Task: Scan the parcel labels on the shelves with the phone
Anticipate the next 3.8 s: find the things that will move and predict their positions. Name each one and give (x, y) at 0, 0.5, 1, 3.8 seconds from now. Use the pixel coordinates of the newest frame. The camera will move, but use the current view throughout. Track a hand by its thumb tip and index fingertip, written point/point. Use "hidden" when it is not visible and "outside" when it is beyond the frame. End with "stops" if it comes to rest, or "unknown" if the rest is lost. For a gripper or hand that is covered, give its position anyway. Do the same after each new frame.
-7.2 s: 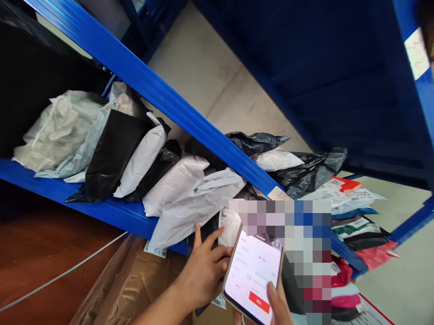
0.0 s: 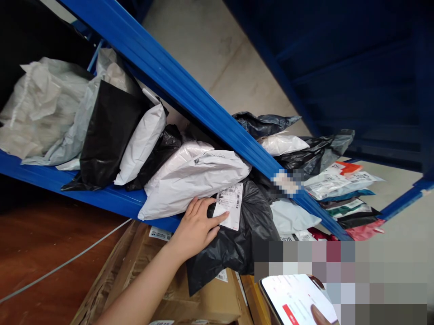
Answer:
light grey mailer parcel: (194, 183) (194, 183) (206, 184) hidden
black plastic parcel with white label: (232, 233) (239, 237) (274, 195) (274, 195)
left hand: (215, 224)/(229, 214) (213, 222)/(228, 213) (205, 204)/(192, 186) unknown

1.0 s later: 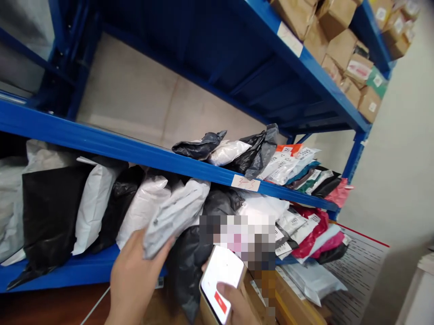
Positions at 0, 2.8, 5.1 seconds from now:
smartphone: (222, 283) hidden (169, 291)

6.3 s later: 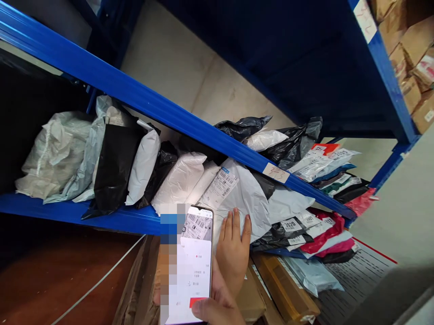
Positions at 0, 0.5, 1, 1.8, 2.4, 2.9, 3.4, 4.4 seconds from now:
smartphone: (191, 266) (184, 273) (182, 275) (186, 275) (183, 278) (182, 281) (180, 282) (184, 281)
left hand: (235, 238)/(248, 217) (233, 237)/(247, 217) (236, 237)/(247, 217) (239, 240)/(241, 211) (241, 242)/(243, 214) stops
right hand: (209, 246)/(217, 214) (219, 242)/(226, 216) (218, 243)/(227, 216) (208, 232)/(216, 199) (201, 238)/(203, 208) (200, 241)/(201, 208) (186, 296)/(193, 224) (175, 247)/(190, 209)

